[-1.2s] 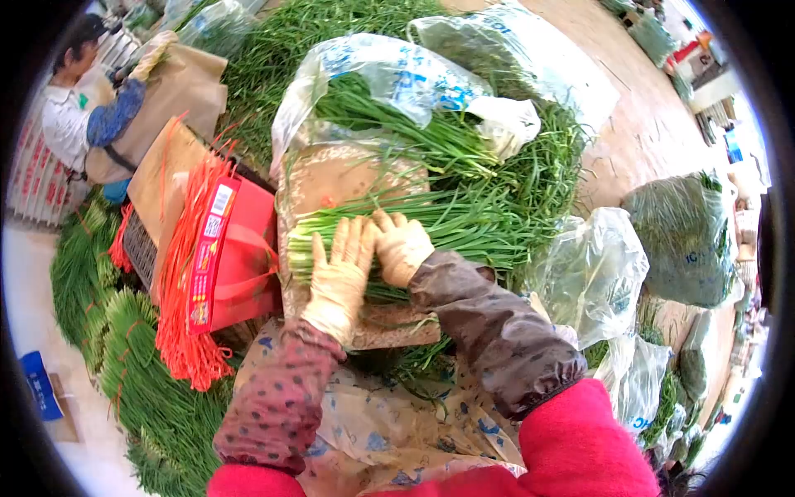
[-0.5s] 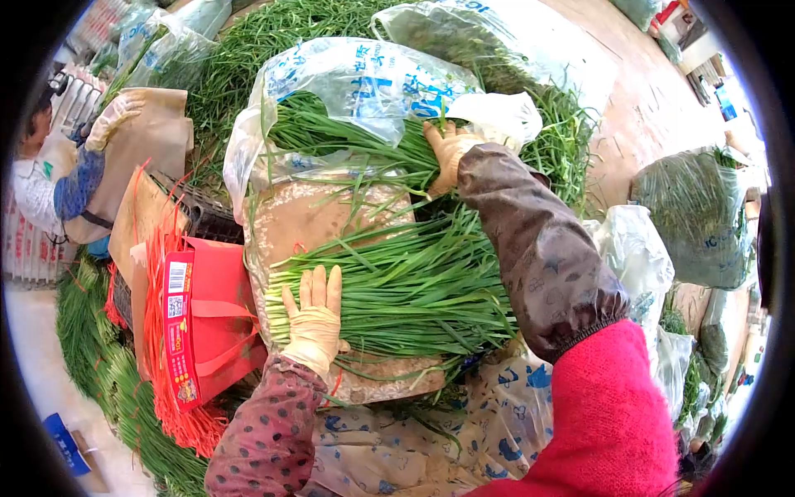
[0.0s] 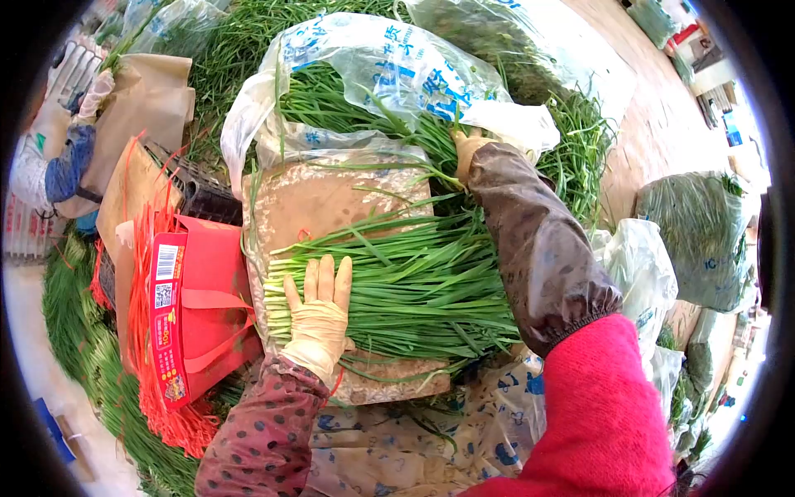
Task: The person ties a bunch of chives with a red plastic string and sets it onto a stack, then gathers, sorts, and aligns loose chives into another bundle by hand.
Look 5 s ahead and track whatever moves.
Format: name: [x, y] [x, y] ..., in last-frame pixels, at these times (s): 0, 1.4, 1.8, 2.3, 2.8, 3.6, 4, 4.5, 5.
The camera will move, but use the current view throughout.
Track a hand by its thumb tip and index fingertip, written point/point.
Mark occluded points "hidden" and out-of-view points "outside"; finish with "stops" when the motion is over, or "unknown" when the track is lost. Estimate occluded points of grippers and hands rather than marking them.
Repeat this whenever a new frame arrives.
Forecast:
handful of loose green chives: [391, 124] [459, 133] [472, 116] [576, 105] [697, 128] hidden hidden outside outside
left hand: [350, 347]/[343, 259] [464, 184]/[463, 179] [468, 164]/[469, 161] [524, 184]/[521, 164] [644, 325]/[629, 284] outside outside [314, 454]/[278, 426] [317, 485]/[268, 454]
right hand: [459, 182]/[459, 133] [463, 158]/[457, 152] [487, 166]/[470, 140] [601, 160]/[560, 82] [668, 150]/[664, 134] outside outside outside/[251, 486] outside

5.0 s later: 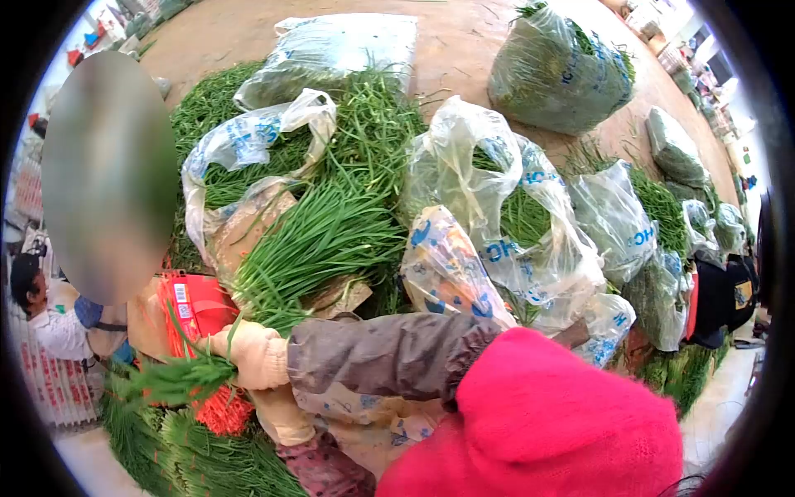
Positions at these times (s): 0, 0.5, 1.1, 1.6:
handful of loose green chives: [205, 370] [258, 432] [296, 401] [359, 387]
left hand: [281, 363]/[251, 356] [337, 406]/[354, 380] [313, 404]/[314, 387] [397, 440]/[381, 408]
right hand: [230, 373]/[206, 352] [282, 427]/[244, 424] [390, 426]/[358, 412] [365, 266]/[348, 273]

